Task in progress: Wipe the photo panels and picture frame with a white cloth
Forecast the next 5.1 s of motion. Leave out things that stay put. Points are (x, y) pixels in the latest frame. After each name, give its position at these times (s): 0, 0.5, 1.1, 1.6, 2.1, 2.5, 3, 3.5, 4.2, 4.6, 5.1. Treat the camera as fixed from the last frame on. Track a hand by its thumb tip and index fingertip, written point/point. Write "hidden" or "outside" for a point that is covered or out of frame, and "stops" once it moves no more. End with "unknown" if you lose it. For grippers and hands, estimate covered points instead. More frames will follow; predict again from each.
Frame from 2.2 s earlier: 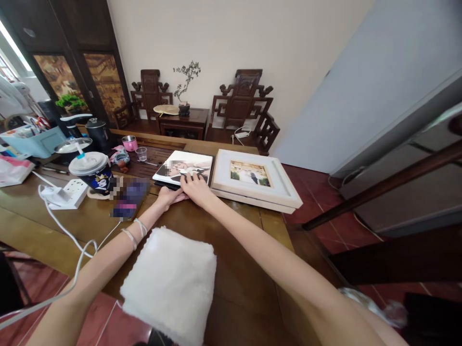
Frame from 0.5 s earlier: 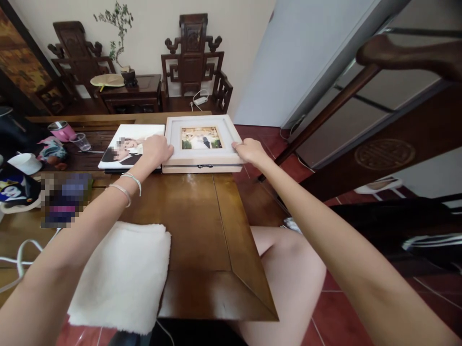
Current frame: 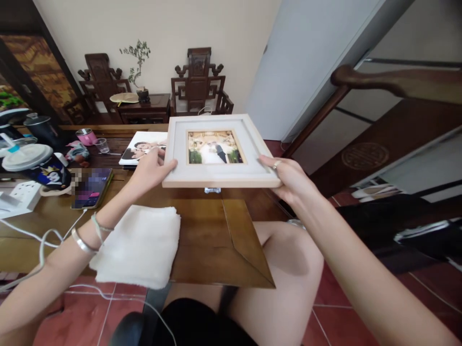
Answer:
light wooden picture frame with warm-toned wedding photo: (215, 148) (232, 197) (192, 210) (179, 226) (185, 211) (179, 216) stops
white fluffy cloth: (140, 245) (139, 245) (172, 193) (188, 204) (227, 181) (220, 200) (216, 189) (219, 208) (214, 190) (214, 221) (179, 178)
left hand: (175, 161)/(168, 157) (137, 288)/(151, 241) (158, 218)/(164, 202) (198, 220)/(203, 205) (147, 219)/(153, 202) (144, 216)/(150, 198) (141, 218)/(154, 201) (150, 216)/(154, 200) (147, 214)/(153, 199) (145, 214)/(154, 200) (142, 218)/(156, 203)
right hand: (255, 159)/(257, 163) (278, 212)/(276, 212) (229, 224)/(234, 223) (197, 218)/(197, 209) (239, 209)/(231, 206) (231, 225)/(224, 227) (223, 212)/(205, 204) (220, 236)/(206, 232) (208, 210)/(197, 203) (219, 247)/(199, 237) (177, 197)/(164, 192)

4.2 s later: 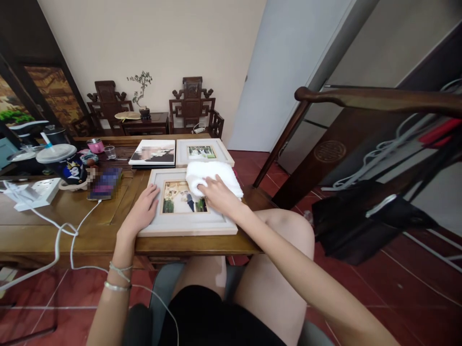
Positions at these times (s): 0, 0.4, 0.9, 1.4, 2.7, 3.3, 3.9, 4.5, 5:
white fluffy cloth: (214, 179) (215, 198) (183, 172) (226, 192) (187, 212) (220, 191) (191, 169) (222, 211) (213, 174)
right hand: (210, 194)/(199, 190) (221, 215)/(204, 210) (183, 185)/(171, 183) (233, 208)/(216, 209) (185, 233)/(170, 233) (224, 209)/(209, 206) (188, 183)/(182, 182) (230, 231)/(212, 229) (208, 189)/(199, 183)

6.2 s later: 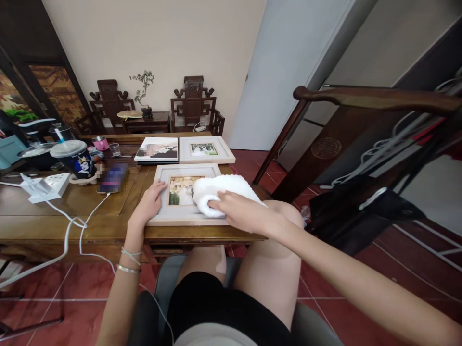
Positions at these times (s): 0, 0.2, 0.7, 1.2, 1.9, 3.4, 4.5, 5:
white fluffy cloth: (224, 194) (220, 188) (216, 169) (209, 205) (223, 190) (209, 175) (209, 168) (211, 191)
right hand: (229, 208)/(213, 209) (227, 204)/(210, 201) (210, 184)/(202, 180) (207, 224)/(190, 223) (227, 206)/(213, 205) (205, 189)/(194, 186) (210, 182)/(197, 176) (213, 205)/(196, 207)

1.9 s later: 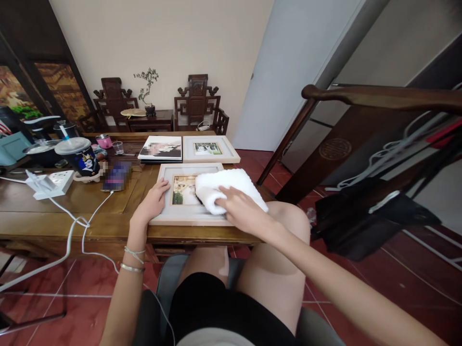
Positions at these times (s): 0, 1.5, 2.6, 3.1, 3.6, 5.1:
white fluffy cloth: (227, 190) (213, 175) (214, 168) (215, 191) (215, 163) (201, 196)
right hand: (232, 207)/(218, 205) (209, 189)/(197, 185) (214, 181)/(201, 176) (217, 206)/(200, 207) (212, 180)/(199, 173) (206, 212)/(186, 210)

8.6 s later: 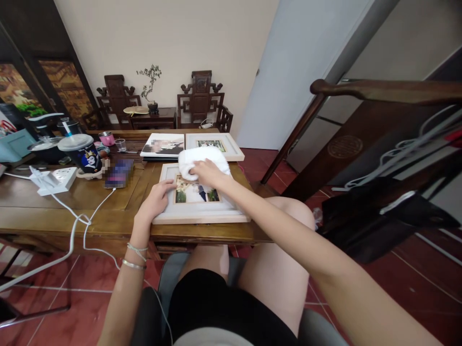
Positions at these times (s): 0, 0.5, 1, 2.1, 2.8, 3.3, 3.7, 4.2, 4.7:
white fluffy cloth: (204, 163) (230, 171) (234, 181) (240, 200) (246, 202) (222, 160) (192, 163) (235, 168) (243, 198)
left hand: (164, 193)/(179, 187) (166, 191)/(178, 182) (175, 187)/(178, 180) (175, 188)/(180, 182) (176, 190)/(180, 183) (176, 189)/(180, 184) (167, 190)/(179, 184) stops
right hand: (199, 176)/(191, 176) (233, 186)/(215, 185) (233, 197)/(217, 192) (237, 219)/(221, 220) (245, 221)/(227, 222) (218, 174)/(207, 170) (186, 175)/(180, 176) (232, 176)/(220, 179) (246, 207)/(228, 207)

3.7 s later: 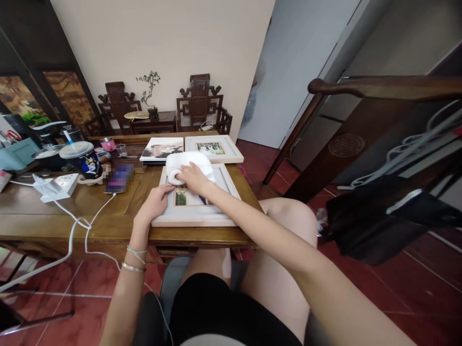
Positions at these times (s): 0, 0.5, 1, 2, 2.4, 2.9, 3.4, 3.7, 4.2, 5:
white fluffy cloth: (190, 167) (233, 171) (240, 202) (236, 211) (216, 169) (224, 215) (217, 168) (221, 187) (218, 185) (213, 204)
right hand: (185, 179)/(179, 180) (230, 179)/(219, 182) (244, 210)/(226, 210) (239, 227)/(220, 230) (210, 183)/(200, 180) (226, 228)/(208, 232) (215, 184)/(201, 179) (219, 201)/(203, 200) (214, 200)/(198, 195) (215, 222)/(196, 223)

